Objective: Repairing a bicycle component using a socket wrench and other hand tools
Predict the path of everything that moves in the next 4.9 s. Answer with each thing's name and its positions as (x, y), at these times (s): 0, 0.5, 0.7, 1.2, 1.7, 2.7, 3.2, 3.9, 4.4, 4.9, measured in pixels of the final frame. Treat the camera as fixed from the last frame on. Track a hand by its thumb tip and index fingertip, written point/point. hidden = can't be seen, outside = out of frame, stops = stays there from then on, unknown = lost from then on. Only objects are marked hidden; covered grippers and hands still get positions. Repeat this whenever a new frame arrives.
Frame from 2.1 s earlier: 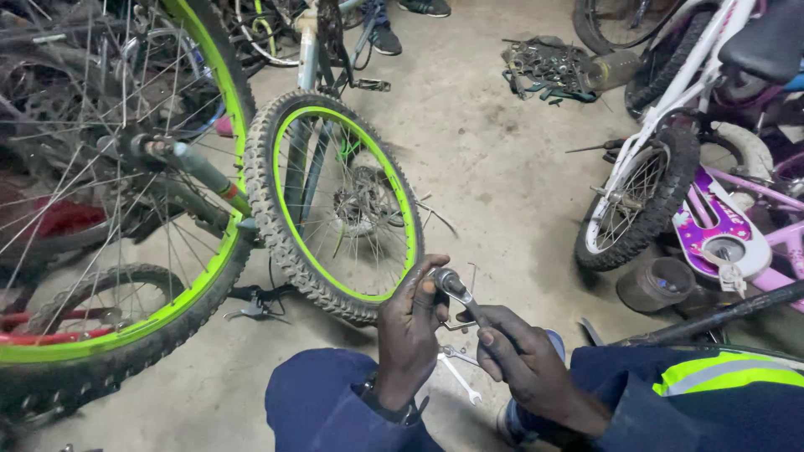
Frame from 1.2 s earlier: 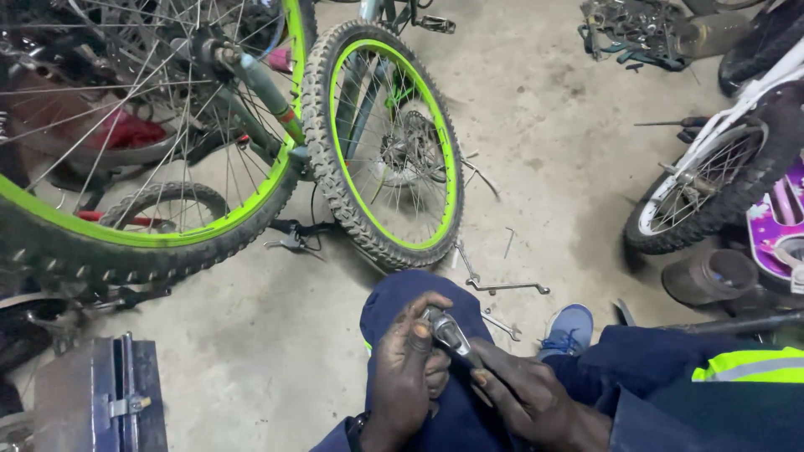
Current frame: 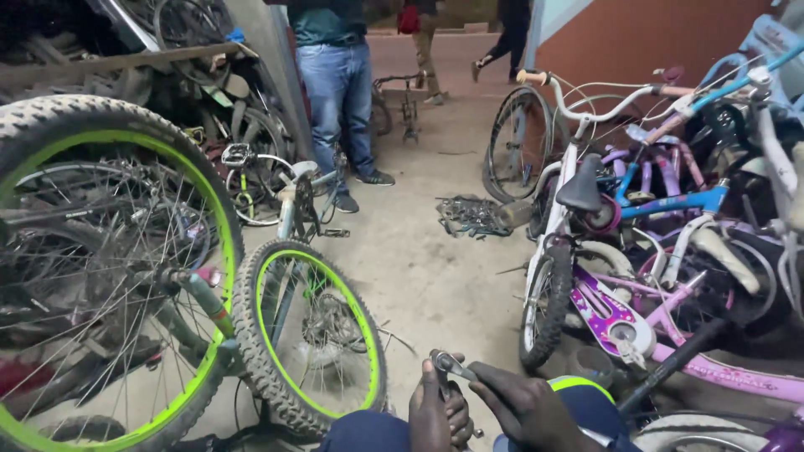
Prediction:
long offset ring spanner: (484, 383) (483, 393) (444, 373) (401, 371) (425, 398) (417, 399) outside outside outside outside
combination wrench: (447, 399) (441, 403) (403, 388) (374, 377) (390, 395) (389, 411) outside hidden hidden hidden
threaded metal crank puller: (438, 359) (446, 374) (402, 357) (374, 338) (388, 349) (383, 372) outside outside outside outside
left hand: (422, 363)/(459, 356) (423, 366)/(461, 364) (373, 352)/(408, 342) (343, 359)/(365, 335) (386, 377)/(383, 337) (384, 387)/(386, 358) outside outside outside outside
right hand: (482, 393)/(476, 370) (493, 408)/(483, 389) (440, 386)/(426, 371) (393, 341)/(383, 332) (412, 348)/(402, 343) (392, 391)/(388, 365) outside outside outside outside

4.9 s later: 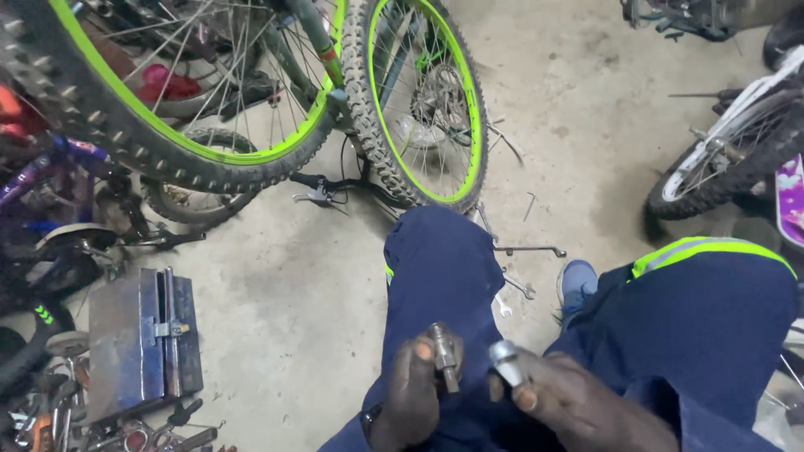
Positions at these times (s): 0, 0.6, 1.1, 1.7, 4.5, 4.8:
long offset ring spanner: (521, 387) (543, 348) (546, 337) (548, 345) hidden (521, 330)
threaded metal crank puller: (445, 355) (481, 337) (482, 334) (461, 328) outside (456, 335)
left hand: (420, 344)/(451, 371) (461, 323)/(492, 345) (456, 312)/(492, 335) (448, 296)/(474, 325) (474, 432)/outside (466, 320)/(474, 327)
right hand: (522, 390)/(502, 401) (492, 384)/(478, 301) (492, 386)/(472, 302) (522, 347)/(496, 317) unknown

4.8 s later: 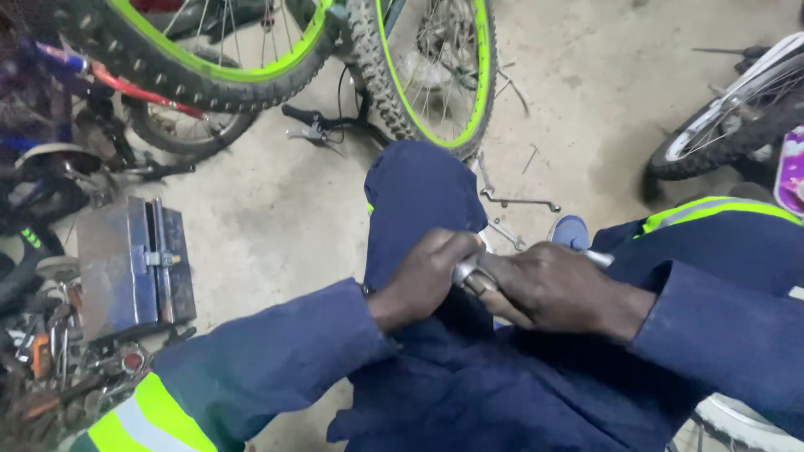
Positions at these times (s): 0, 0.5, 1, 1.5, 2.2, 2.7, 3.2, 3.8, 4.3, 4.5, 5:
long offset ring spanner: (528, 270) (556, 213) (463, 218) (475, 215) (547, 186) (554, 186) (565, 157) (577, 165) (584, 181) (586, 194) (597, 173)
combination wrench: hidden hidden hidden hidden (478, 169) (490, 163) (525, 144) (520, 168) (499, 180) (512, 184) (532, 162)
threaded metal crank puller: (462, 270) (506, 187) (420, 202) (439, 195) (513, 115) (523, 108) (543, 105) (542, 128) (541, 136) (550, 124) (566, 115)
left hand: (474, 256)/(481, 264) (512, 183)/(520, 189) (439, 197)/(424, 216) (454, 180)/(455, 201) (511, 98)/(511, 123) (509, 106)/(525, 110) (531, 100)/(556, 101) (522, 130)/(532, 143) (499, 140)/(512, 146) (519, 133)/(528, 130) (541, 116)/(544, 101)
right hand: (496, 297)/(505, 284) (524, 211)/(533, 210) (437, 226)/(457, 235) (444, 214)/(456, 220) (532, 114)/(523, 151) (540, 113)/(523, 138) (544, 136)/(539, 143) (550, 135)/(550, 108) (542, 124)/(540, 123) (545, 120)/(540, 119) (556, 133)/(561, 109)

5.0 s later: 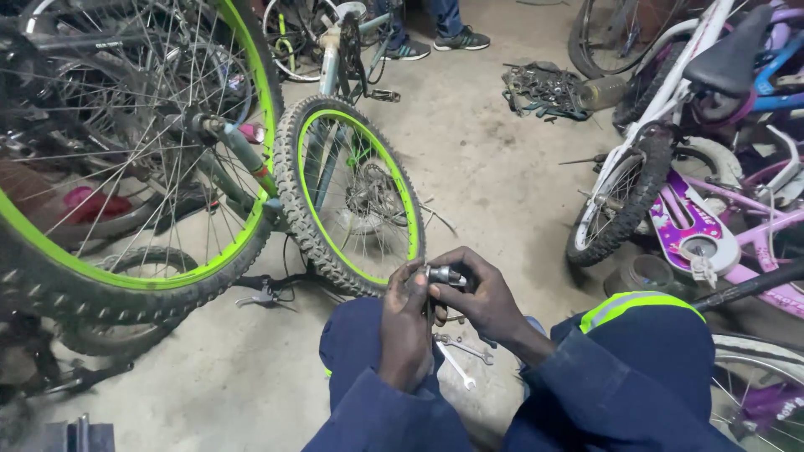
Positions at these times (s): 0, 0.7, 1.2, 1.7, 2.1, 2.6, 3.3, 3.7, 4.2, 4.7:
long offset ring spanner: (480, 320) (510, 345) (490, 365) (466, 373) (460, 371) (435, 341) (433, 349) (429, 347) (440, 358) (432, 358)
combination wrench: (428, 316) (443, 331) (422, 276) (366, 299) (362, 303) (366, 305) (364, 303) (359, 305) (352, 305) (361, 316)
threaded metal crank puller: (440, 274) (476, 279) (440, 287) (398, 315) (393, 316) (397, 327) (394, 332) (390, 332) (383, 348) (389, 343)
left hand: (421, 279)/(421, 261) (467, 355)/(447, 304) (445, 285)/(437, 270) (309, 255)/(343, 260) (306, 279)/(345, 279) (317, 243)/(351, 262) (324, 251)/(360, 253) (321, 255)/(354, 252) (321, 262)/(355, 257) (320, 264)/(356, 264)
right hand: (435, 296)/(434, 272) (463, 278)/(466, 282) (442, 281)/(447, 297) (401, 306)/(407, 314) (394, 312)/(399, 313) (390, 335)/(388, 323) (390, 334)/(388, 327) (383, 337)/(385, 328) (382, 356)/(373, 340) (386, 355)/(381, 336)

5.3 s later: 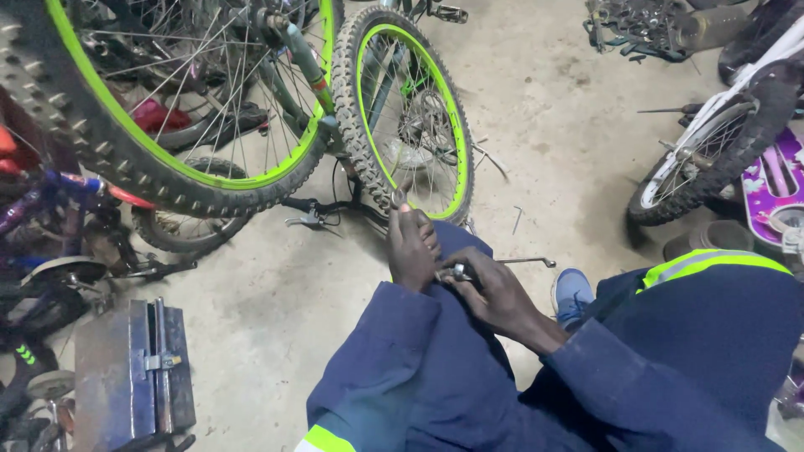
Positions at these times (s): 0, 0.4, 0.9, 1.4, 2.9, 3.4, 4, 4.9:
long offset ring spanner: (490, 295) (503, 325) (528, 342) (517, 377) (505, 346) (496, 351) (499, 358) (507, 368)
combination wrench: (412, 229) (418, 238) (422, 247) (413, 248) (413, 249) (402, 251) (415, 252) hidden
threaded metal crank puller: (450, 272) (459, 272) (463, 289) (460, 289) (454, 279) (442, 282) (436, 289) (446, 286)
left hand: (402, 207)/(423, 230) (417, 225)/(419, 200) (420, 230)/(423, 204) (411, 232)/(415, 212) (399, 226)/(431, 220) (368, 219)/(370, 199) (386, 204)/(411, 194) (374, 194)/(373, 198)
right hand: (447, 285)/(443, 268) (459, 288)/(454, 263) (493, 275)/(475, 270) (485, 294)/(475, 289) (464, 285)/(462, 275) (458, 281)/(454, 277) (457, 282)/(452, 283) (454, 278)/(450, 274)

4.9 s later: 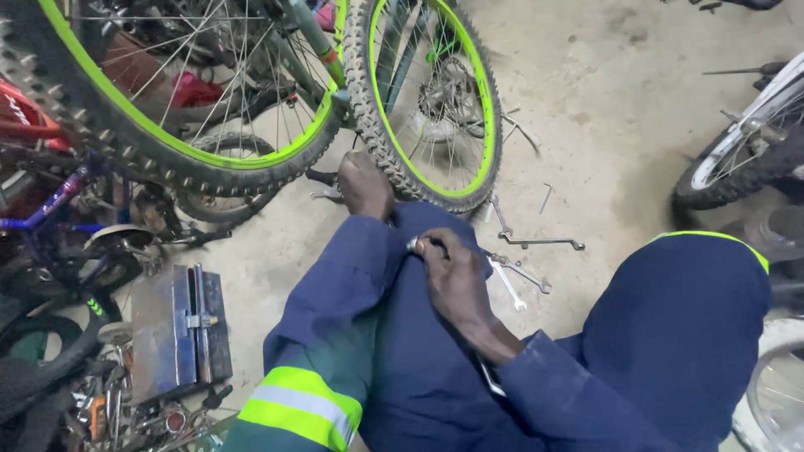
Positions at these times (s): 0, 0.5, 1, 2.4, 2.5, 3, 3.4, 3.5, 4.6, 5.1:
long offset ring spanner: (466, 326) (459, 319) (457, 318) (469, 300) (483, 301) (490, 305) (484, 292) (485, 291) (436, 273) (443, 270)
combination wrench: hidden hidden hidden (377, 238) (382, 247) (368, 296) (366, 297) (367, 299) (348, 281) (354, 279)
threaded metal crank puller: (415, 245) (416, 235) (422, 234) (406, 262) (412, 265) (403, 297) (398, 293) (397, 292) (401, 282) (406, 278)
left hand: (370, 155)/(370, 158) (385, 136)/(397, 155) (393, 136)/(402, 150) (385, 216)/(391, 197) (385, 240)/(386, 216) (367, 305)/(353, 293) (372, 313)/(368, 292) (385, 321)/(372, 290) (380, 285)/(382, 282) (403, 299)/(391, 280)
right hand: (423, 238)/(420, 234) (422, 235)/(417, 233) (424, 236)/(418, 234) (488, 340)/(485, 317) (501, 333)/(494, 309) (523, 326)/(497, 297) (513, 305)/(489, 289) (511, 303)/(491, 291) (403, 272)/(405, 274) (406, 266)/(407, 270)

